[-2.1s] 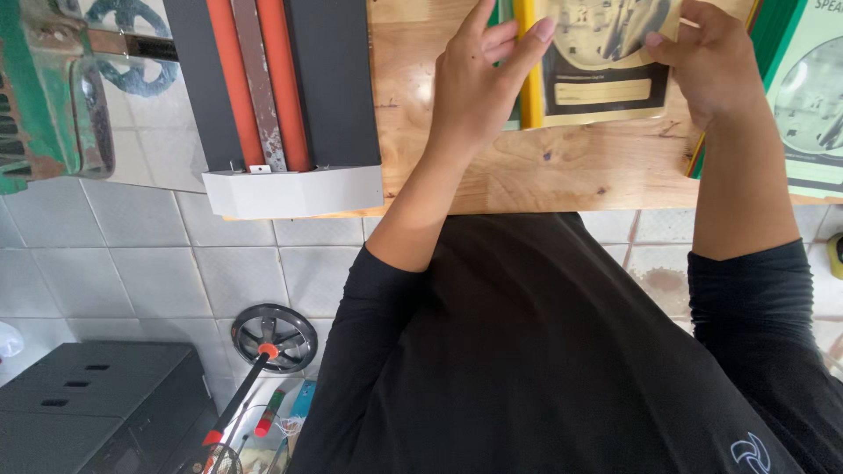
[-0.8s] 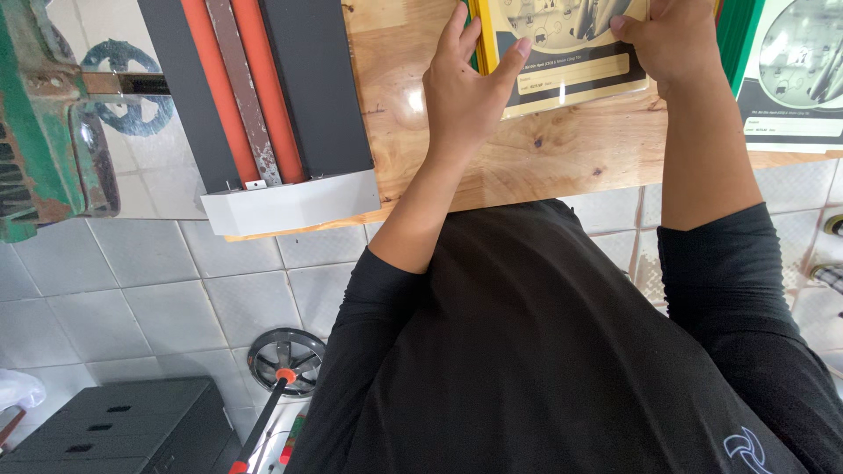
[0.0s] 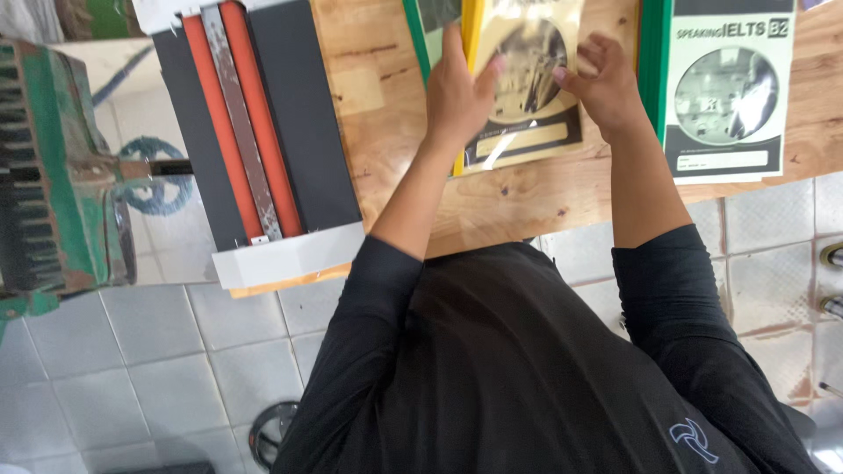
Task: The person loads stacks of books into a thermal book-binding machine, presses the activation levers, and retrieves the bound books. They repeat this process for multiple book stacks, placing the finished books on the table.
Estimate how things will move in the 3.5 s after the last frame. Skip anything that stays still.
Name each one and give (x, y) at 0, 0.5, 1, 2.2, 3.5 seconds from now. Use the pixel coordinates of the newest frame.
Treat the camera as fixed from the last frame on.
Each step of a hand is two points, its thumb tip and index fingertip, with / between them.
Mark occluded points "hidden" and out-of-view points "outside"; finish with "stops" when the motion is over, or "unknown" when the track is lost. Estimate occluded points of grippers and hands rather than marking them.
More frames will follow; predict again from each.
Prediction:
stack of yellow IELTS books: (523, 68) (578, 34) (575, 35) outside outside
left hand: (502, 58)/(465, 24) (493, 90)/(463, 47) (499, 93)/(464, 64) outside outside/(396, 466)
right hand: (559, 76)/(580, 32) (564, 68)/(586, 36) (556, 80)/(588, 23) outside outside

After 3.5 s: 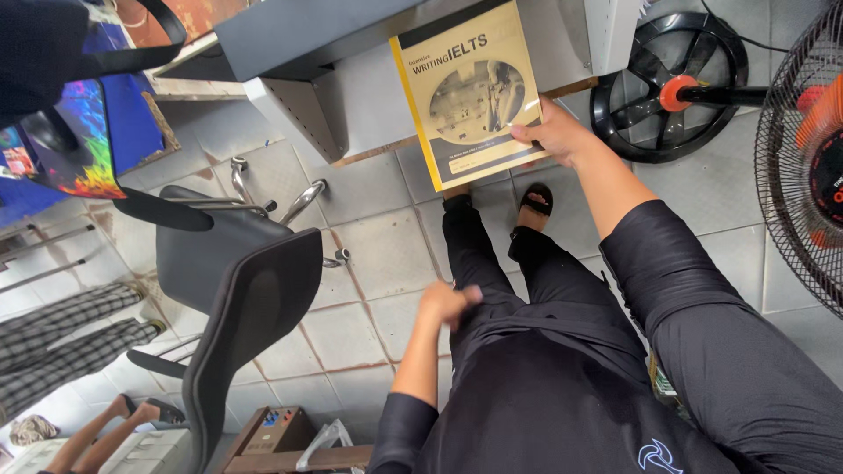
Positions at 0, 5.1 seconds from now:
stack of yellow IELTS books: (470, 95) outside
left hand: (476, 281)/(455, 303) outside/(377, 2)

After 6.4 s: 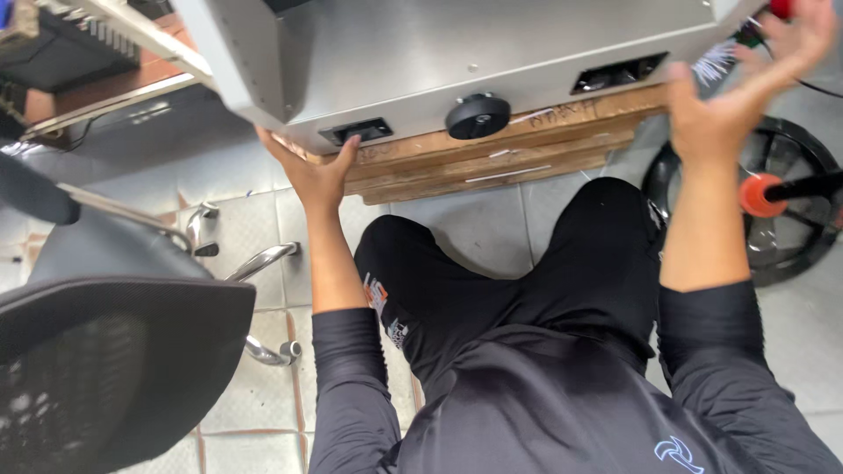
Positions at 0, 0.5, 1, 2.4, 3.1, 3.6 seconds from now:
left hand: (353, 141)/(258, 121) (354, 136)/(270, 134) (354, 135)/(275, 129) (353, 124)/(280, 116) (350, 119)/(279, 112) (335, 143)/(300, 145)
right hand: (673, 84)/(795, 33) (622, 93)/(735, 30) (626, 92)/(737, 32) (619, 68)/(735, 20) (615, 62)/(731, 12) (624, 76)/(723, 12)

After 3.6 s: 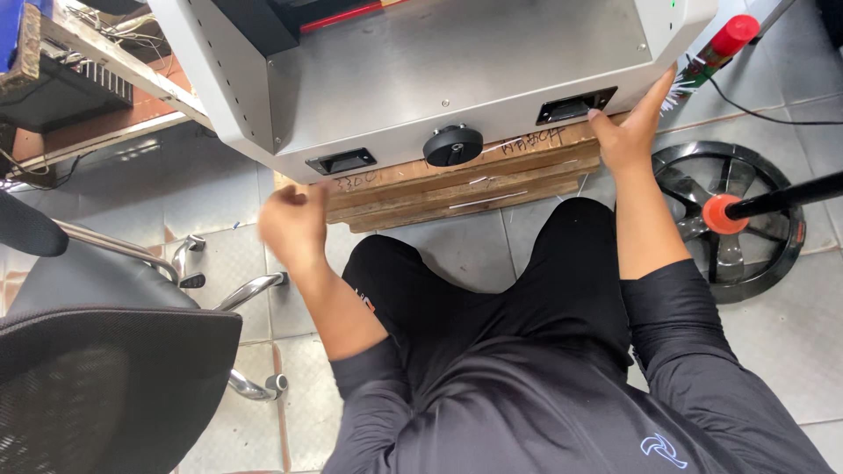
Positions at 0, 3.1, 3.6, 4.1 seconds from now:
left hand: (327, 174)/(294, 176) (306, 112)/(299, 108) (370, 66)/(358, 68) (339, 68)/(326, 74)

